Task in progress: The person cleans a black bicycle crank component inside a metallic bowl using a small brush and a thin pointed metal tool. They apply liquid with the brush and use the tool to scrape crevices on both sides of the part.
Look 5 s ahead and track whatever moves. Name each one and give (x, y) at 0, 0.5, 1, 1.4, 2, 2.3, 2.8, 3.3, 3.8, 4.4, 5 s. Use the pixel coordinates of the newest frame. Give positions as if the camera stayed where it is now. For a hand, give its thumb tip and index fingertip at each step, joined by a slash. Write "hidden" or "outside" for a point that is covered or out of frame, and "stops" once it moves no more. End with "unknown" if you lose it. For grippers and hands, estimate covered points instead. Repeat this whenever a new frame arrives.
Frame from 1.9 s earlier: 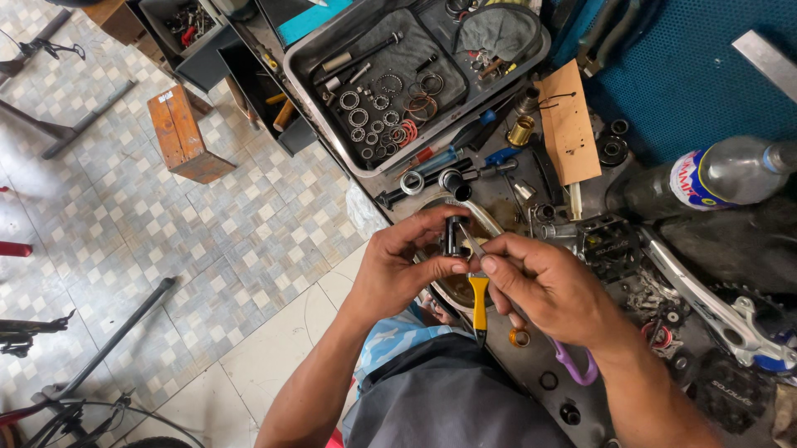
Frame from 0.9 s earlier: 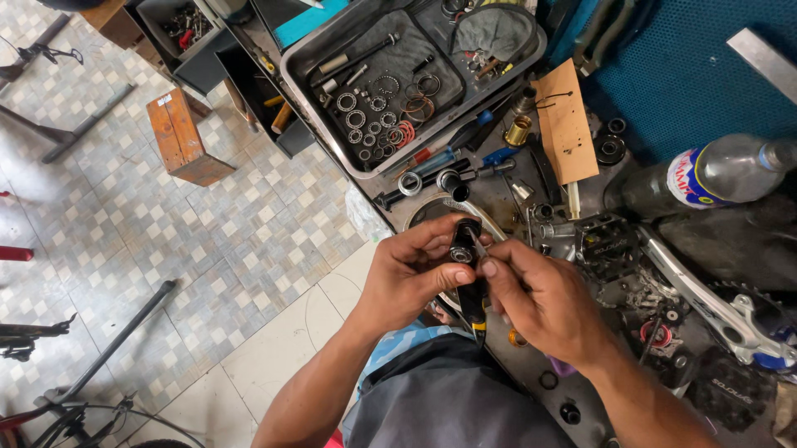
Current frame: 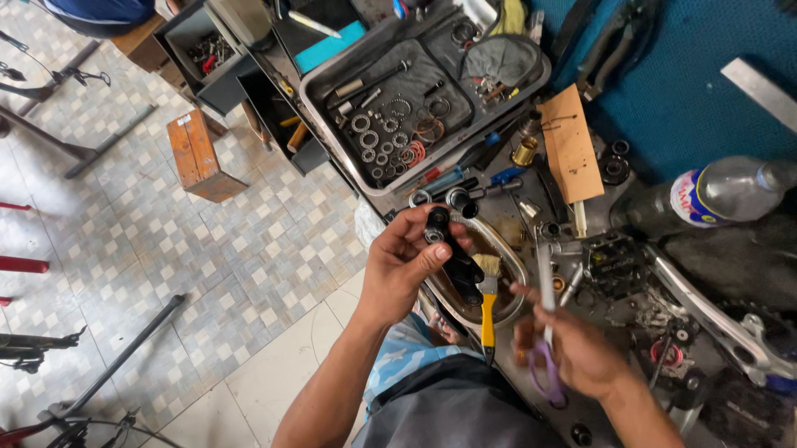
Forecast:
black bicycle crank component: (452, 255) (450, 244) (448, 240) (445, 237) (444, 234) (444, 234) (445, 236) (444, 234) (460, 269) (459, 256) (454, 247)
scissor blade with purple handle: (547, 321) (553, 305) (515, 295) (517, 296) (521, 298) (521, 298) (518, 297) (514, 292) (507, 294) (525, 301) (536, 308)
left hand: (446, 246)/(444, 211) (451, 249)/(445, 207) (456, 257)/(448, 206) (457, 259)/(449, 206) (457, 264)/(449, 208) (460, 264)/(449, 211) (462, 265)/(453, 211) (459, 263)/(452, 211) (449, 265)/(455, 219) (460, 276)/(456, 219) (465, 278)/(461, 220)
right hand: (542, 307)/(517, 294) (551, 330)/(540, 275) (532, 335)/(514, 289) (535, 336)/(516, 290) (541, 338)/(522, 294) (538, 338)/(522, 292) (539, 343)/(516, 292) (538, 339)/(511, 288) (527, 332)/(508, 294) (550, 352)/(533, 305) (564, 351)/(547, 307)

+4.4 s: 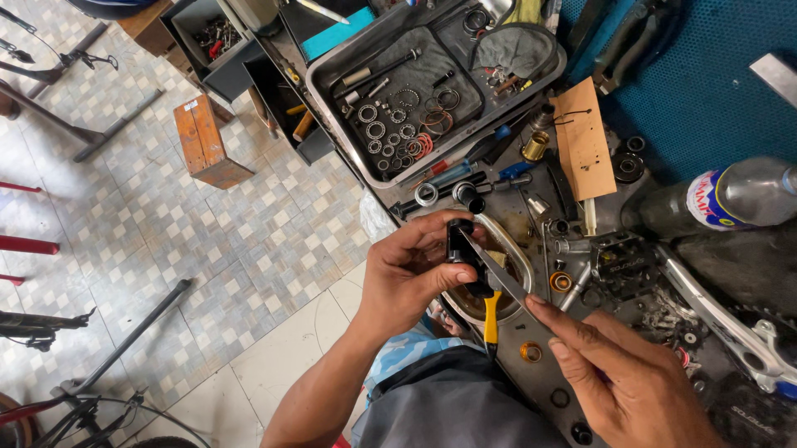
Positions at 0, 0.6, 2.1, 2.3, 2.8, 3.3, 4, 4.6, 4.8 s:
black bicycle crank component: (467, 255) (462, 246) (472, 276) (473, 293) (442, 253) (429, 260) (455, 273) (464, 254) (452, 250)
scissor blade with purple handle: (532, 302) (543, 310) (523, 297) (525, 297) (556, 277) (528, 288) (574, 320) (558, 312) (559, 308)
left hand: (468, 275)/(464, 217) (472, 277)/(470, 219) (468, 273)/(476, 230) (462, 272)/(475, 228) (417, 225)/(447, 207) (429, 236)/(439, 236) (479, 273)/(473, 257) (483, 273)/(474, 233) (477, 257)/(467, 233)
right hand: (557, 355)/(540, 307) (571, 354)/(554, 309) (552, 335)/(521, 297) (566, 323)/(528, 297) (565, 307)/(561, 273) (531, 302)/(524, 279) (583, 340)/(574, 305) (557, 329)/(549, 285) (559, 326)/(552, 283)

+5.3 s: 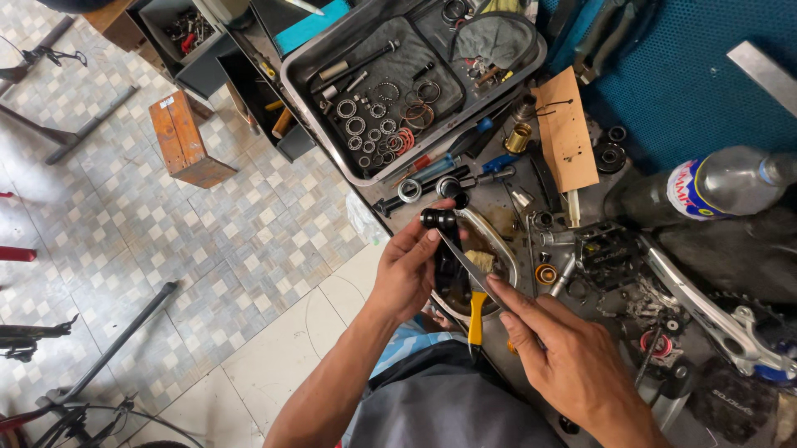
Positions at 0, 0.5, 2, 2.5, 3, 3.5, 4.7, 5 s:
black bicycle crank component: (446, 249) (463, 270) (463, 208) (456, 212) (437, 195) (407, 189) (412, 205) (411, 205)
scissor blade with purple handle: (498, 296) (519, 287) (506, 214) (507, 217) (496, 214) (515, 286) (509, 288) (508, 294)
left hand: (434, 233)/(448, 207) (440, 262)/(464, 225) (476, 254)/(498, 220) (478, 257)/(497, 224) (463, 221)/(463, 190) (428, 217)/(424, 179) (441, 235)/(431, 194) (443, 239)/(434, 197)
right hand: (507, 321)/(490, 272) (530, 311)/(516, 270) (492, 254)/(492, 228) (505, 240)/(496, 244) (491, 247)/(495, 225) (516, 311)/(513, 264) (517, 312)/(505, 261) (512, 315)/(502, 266)

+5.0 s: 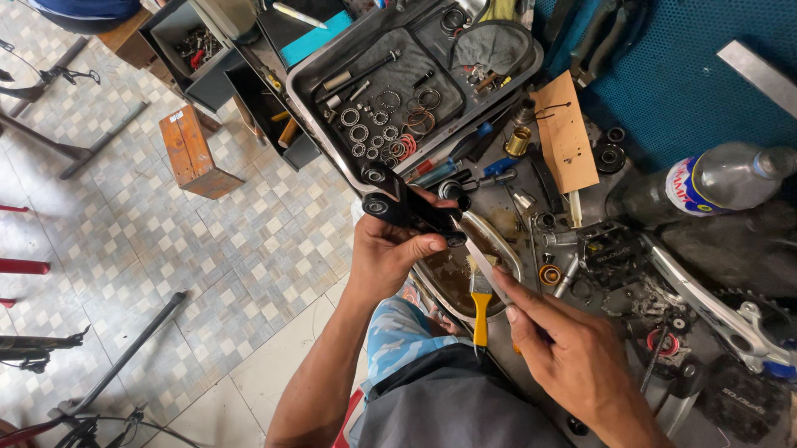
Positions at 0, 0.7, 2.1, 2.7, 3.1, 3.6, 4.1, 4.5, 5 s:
black bicycle crank component: (410, 209) (398, 204) (428, 235) (424, 228) (425, 229) (434, 237) (433, 235) (437, 243) (414, 224)
scissor blade with purple handle: (507, 294) (496, 282) (525, 301) (526, 301) (527, 301) (528, 299) (525, 297) (522, 298) (518, 295)
left hand: (442, 241)/(432, 201) (419, 232)/(427, 199) (458, 283)/(439, 234) (454, 274)/(427, 238) (457, 273)/(436, 236) (459, 279)/(442, 233) (461, 275)/(443, 236) (464, 281)/(452, 235) (446, 268)/(445, 223)
right hand: (512, 315)/(500, 266) (503, 312)/(492, 268) (543, 338)/(521, 282) (544, 341)/(525, 286) (546, 339)/(525, 285) (547, 340)/(525, 282) (545, 352)/(518, 281) (545, 352)/(515, 284) (537, 353)/(513, 284)

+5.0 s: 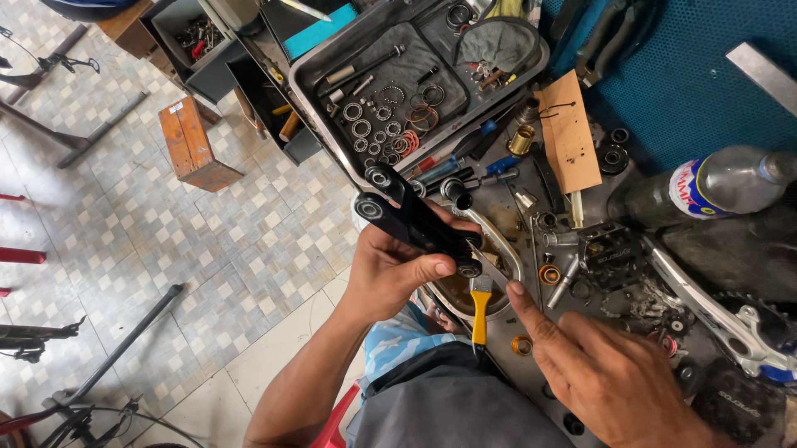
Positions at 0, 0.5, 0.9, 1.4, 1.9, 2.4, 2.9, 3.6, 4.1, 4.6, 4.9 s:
black bicycle crank component: (417, 221) (419, 224) (426, 231) (435, 241) (438, 242) (452, 260) (442, 235) (422, 227) (428, 235) (443, 251) (431, 238)
scissor blade with purple handle: (519, 295) (541, 322) (546, 319) (553, 317) (557, 320) (558, 320) (535, 305) (557, 322) (560, 322) (568, 322) (533, 308)
left hand: (448, 267)/(449, 220) (451, 272)/(451, 220) (460, 280)/(458, 226) (464, 289)/(455, 240) (469, 287)/(457, 244) (476, 295)/(470, 238) (473, 279)/(461, 234) (452, 269)/(449, 218) (464, 284)/(453, 226) (471, 296)/(465, 246) (469, 277)/(459, 229)
right hand: (537, 354)/(515, 284) (556, 361)/(543, 307) (563, 358)/(546, 306) (569, 343)/(547, 295) (572, 353)/(552, 301) (569, 346)/(548, 302) (548, 356)/(528, 288) (569, 352)/(554, 303) (583, 351)/(554, 311) (587, 347)/(552, 299) (533, 349)/(521, 277)

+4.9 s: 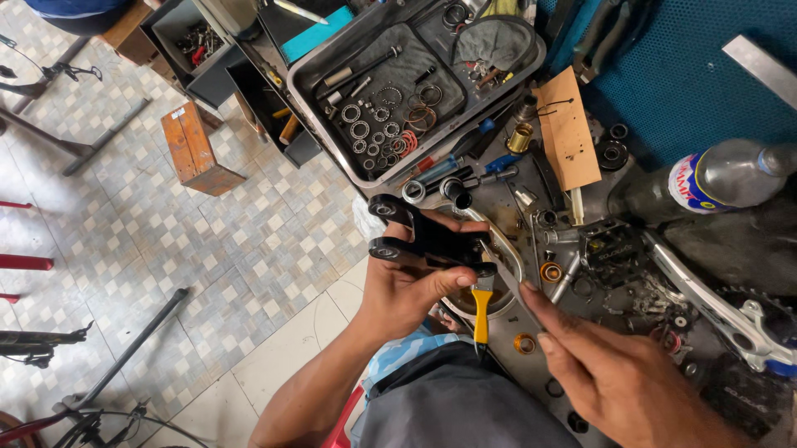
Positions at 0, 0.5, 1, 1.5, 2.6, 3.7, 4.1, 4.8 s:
black bicycle crank component: (432, 239) (425, 240) (429, 235) (413, 227) (442, 236) (447, 240) stops
scissor blade with purple handle: (536, 309) (531, 301) (546, 298) (508, 295) (531, 284) (566, 269) (580, 263) (545, 290)
left hand: (471, 277)/(460, 230) (468, 275)/(460, 230) (430, 259)/(458, 229) (433, 237)/(432, 201) (456, 251)/(449, 220) (463, 249)/(454, 225) (466, 257)/(446, 217) (468, 259)/(448, 222)
right hand: (536, 350)/(523, 277) (538, 350)/(531, 290) (541, 321)/(544, 280) (504, 298)/(496, 260) (521, 284)/(514, 276) (505, 262)/(487, 234) (505, 262)/(492, 239) (495, 272)/(488, 249)

